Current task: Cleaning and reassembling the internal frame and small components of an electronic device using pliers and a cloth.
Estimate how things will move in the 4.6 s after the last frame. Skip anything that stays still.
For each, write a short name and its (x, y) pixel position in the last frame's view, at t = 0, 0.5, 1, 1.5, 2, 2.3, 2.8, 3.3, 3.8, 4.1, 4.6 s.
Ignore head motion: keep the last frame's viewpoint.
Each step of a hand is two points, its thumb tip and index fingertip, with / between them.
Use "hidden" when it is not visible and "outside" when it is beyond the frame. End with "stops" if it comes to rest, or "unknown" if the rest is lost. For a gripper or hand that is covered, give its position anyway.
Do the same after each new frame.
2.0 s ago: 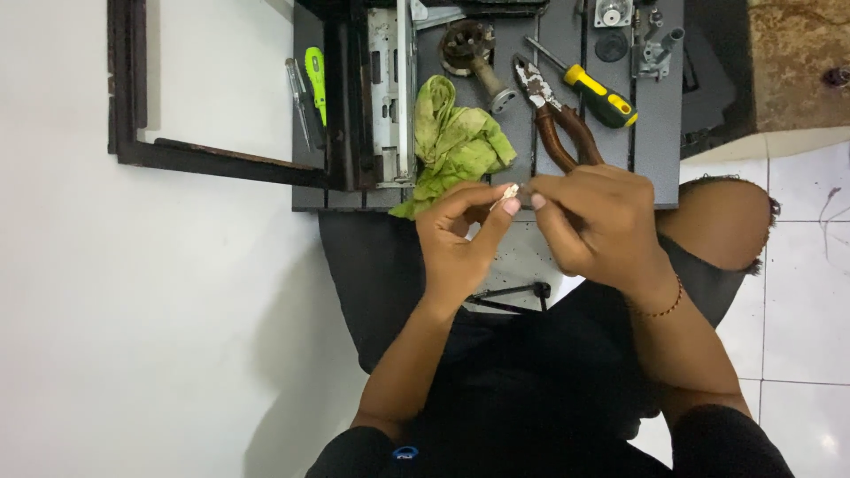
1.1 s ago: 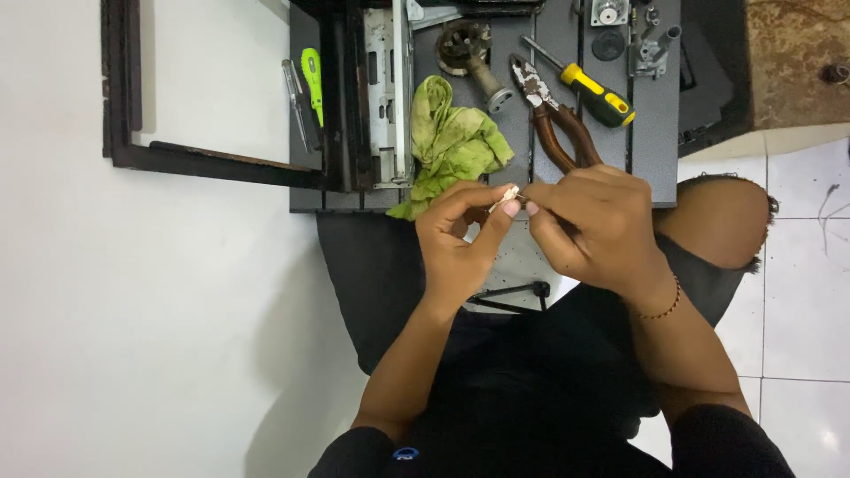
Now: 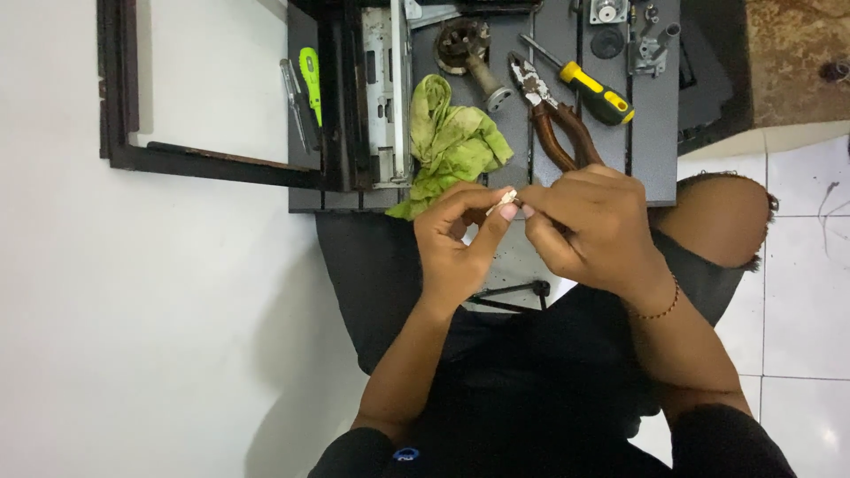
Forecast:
small white and brass component: (505, 200) (507, 202) (507, 204) (510, 204) (511, 205) (508, 205) (516, 205) (520, 206) (521, 207) (517, 205) (512, 202)
right hand: (537, 196)/(518, 205) (538, 195)/(520, 209) (546, 195)/(534, 205) (555, 202)/(527, 208) (551, 198)/(526, 205) (559, 198)/(532, 208) (551, 201)/(528, 207) stops

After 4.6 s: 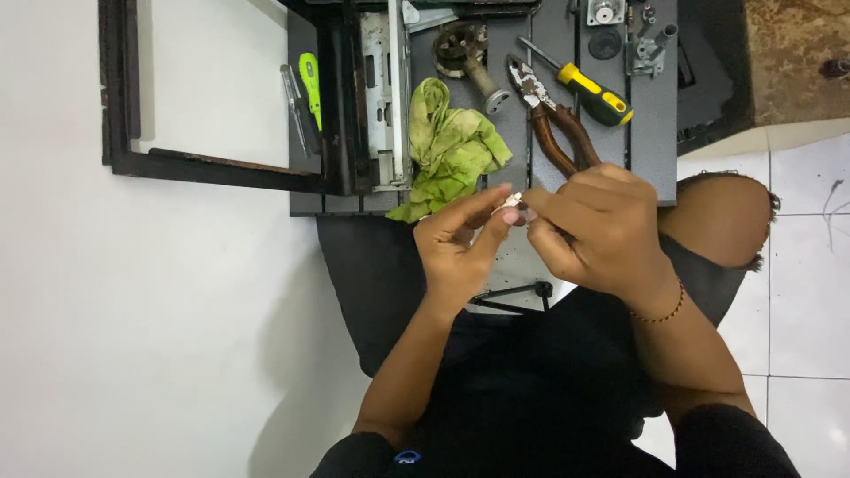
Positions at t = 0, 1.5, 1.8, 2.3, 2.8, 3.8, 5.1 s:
right hand: (544, 199)/(529, 209) (544, 212)/(551, 239) (547, 211)/(542, 228) (549, 210)/(534, 222) (549, 207)/(532, 219) (542, 203)/(536, 222) (549, 205)/(545, 227)

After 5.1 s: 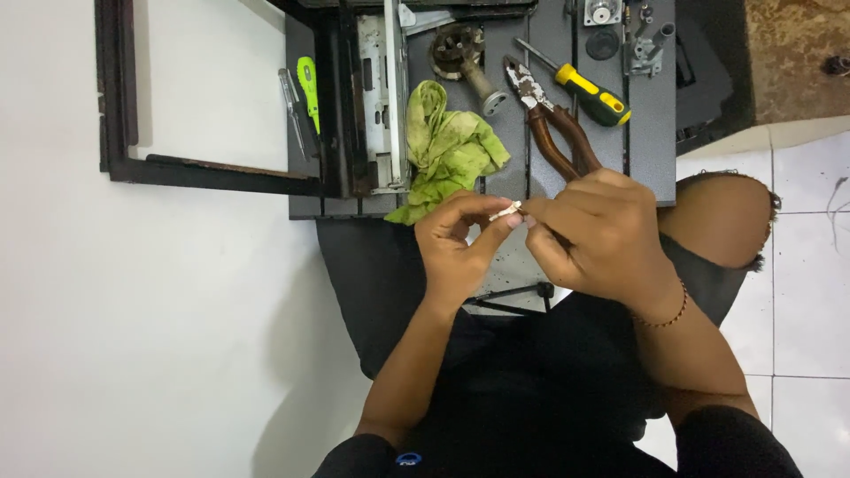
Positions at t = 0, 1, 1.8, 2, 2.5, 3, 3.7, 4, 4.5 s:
small white and brass component: (506, 211) (506, 208) (508, 207) (506, 207) (508, 206) (505, 198) (481, 182) (494, 182) (470, 202)
thin metal needle: (523, 214) (524, 210) (525, 206) (524, 205) (524, 205) (526, 188) (525, 170) (524, 174) (502, 190)
left hand: (519, 216)/(507, 202) (520, 209)/(510, 197) (523, 209)/(512, 197) (522, 208)/(510, 198) (521, 207)/(510, 199) (516, 204)/(503, 193) (471, 178)/(483, 174) (489, 187)/(497, 172) (506, 199)/(505, 193)
right hand: (544, 204)/(541, 227) (545, 203)/(536, 215) (546, 198)/(542, 220) (543, 200)/(538, 218) (540, 197)/(543, 225) (542, 187)/(537, 202) (531, 167)/(536, 165) (529, 169)/(529, 154) (500, 189)/(503, 182)

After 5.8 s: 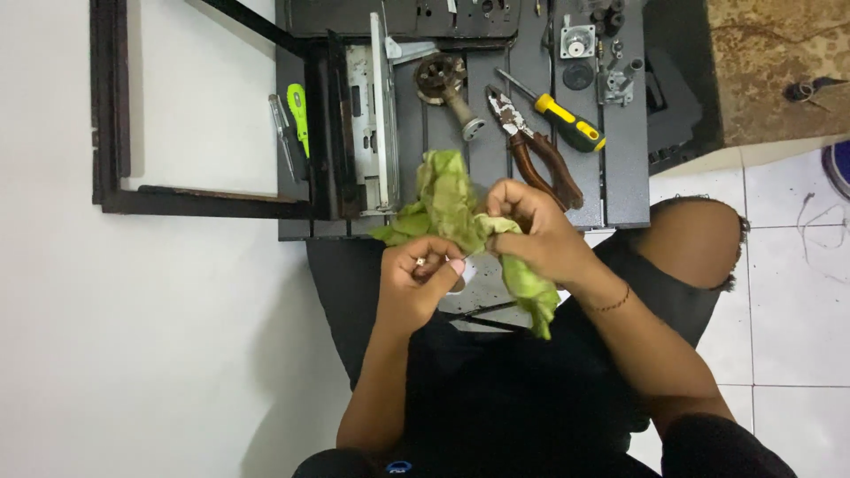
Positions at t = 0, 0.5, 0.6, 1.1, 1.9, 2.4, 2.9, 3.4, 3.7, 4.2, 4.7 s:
small white and brass component: (421, 262) (432, 225) (438, 224) (439, 217) (438, 222) (426, 217) (433, 213) (439, 207) (409, 194) (416, 203) (441, 203)
green cloth: (470, 223) (468, 192) (465, 184) (456, 178) (434, 168) (431, 168) (439, 169) (452, 170) (455, 185) (467, 175) (457, 171)
left hand: (463, 264)/(460, 259) (459, 217)/(464, 216) (460, 210)/(466, 209) (458, 205)/(464, 204) (448, 207)/(453, 211) (464, 208)/(459, 209) (467, 194)/(465, 193) (480, 198)/(477, 195) (447, 179)/(449, 179) (447, 184)/(450, 181) (477, 188)/(476, 186)
right hand: (486, 245)/(490, 220) (499, 185)/(485, 204) (488, 194)/(480, 198) (488, 190)/(489, 181) (470, 209)/(462, 200) (465, 203)/(467, 200) (476, 200)/(470, 196) (485, 198)/(489, 213) (482, 206)/(480, 214) (510, 175)/(497, 174) (484, 199)/(480, 195)

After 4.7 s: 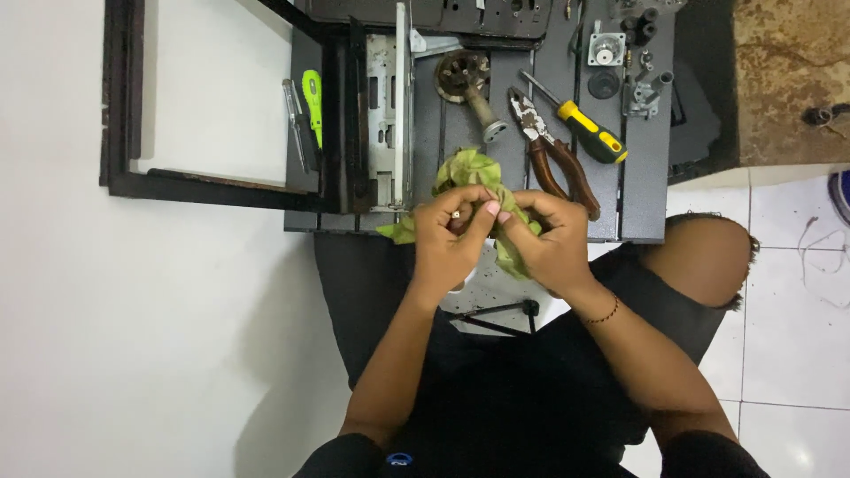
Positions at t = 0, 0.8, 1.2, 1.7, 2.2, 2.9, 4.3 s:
small white and brass component: (456, 215) (477, 220) (478, 220) (477, 221) (474, 224) (468, 227) (445, 226)
green cloth: (479, 189) (487, 185) (489, 187) (488, 185) (501, 172) (497, 184) (496, 175)
left hand: (494, 204)/(493, 201) (495, 214)/(497, 212) (491, 210)/(496, 211) (491, 211)/(495, 210) (487, 211)/(495, 214) (482, 212)/(493, 215) (472, 211)/(477, 228)
right hand: (499, 214)/(496, 210) (510, 196)/(504, 194) (525, 189)/(513, 190) (503, 198)/(500, 189) (548, 173)/(539, 169) (533, 179)/(529, 176) (532, 183)/(528, 171)

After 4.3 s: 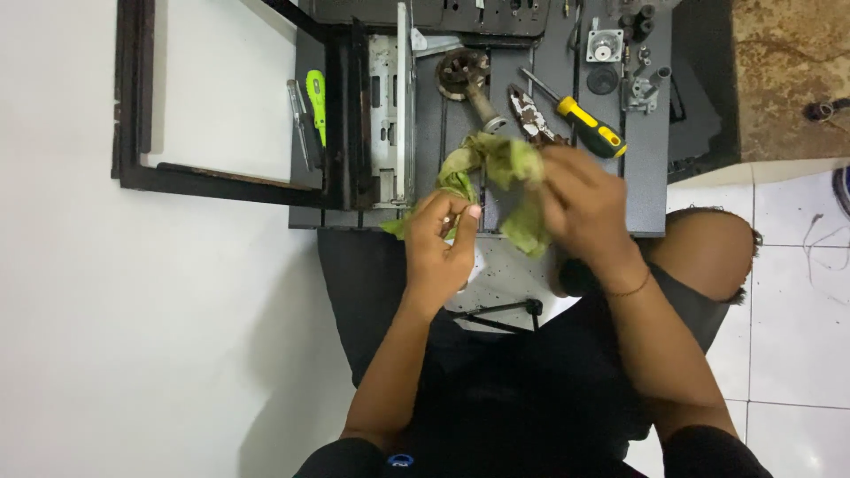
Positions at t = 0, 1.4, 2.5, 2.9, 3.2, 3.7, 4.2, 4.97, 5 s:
small white and brass component: (446, 220) (449, 220) (473, 231) (472, 225) (467, 224) (477, 229) (464, 230) hidden hidden
thin metal needle: hidden hidden (512, 219) (513, 218) (513, 217) (515, 215) (507, 209) (495, 209) (496, 211)
green cloth: (497, 170) (500, 175) (488, 185) (485, 180) (482, 181) (490, 181) (503, 174) (486, 176) (481, 177)
left hand: (473, 205)/(478, 221) (471, 204)/(478, 221) (498, 214)/(502, 226) (492, 209)/(494, 220) (492, 210)/(491, 220) (498, 210)/(503, 223) (488, 207)/(493, 219) stops
right hand: (532, 177)/(528, 166) (537, 181)/(526, 172) (525, 204)/(519, 213) (525, 199)/(510, 195) (512, 206)/(499, 203) (524, 203)/(517, 205) (548, 186)/(541, 179) (530, 196)/(520, 193) (522, 200)/(510, 198)

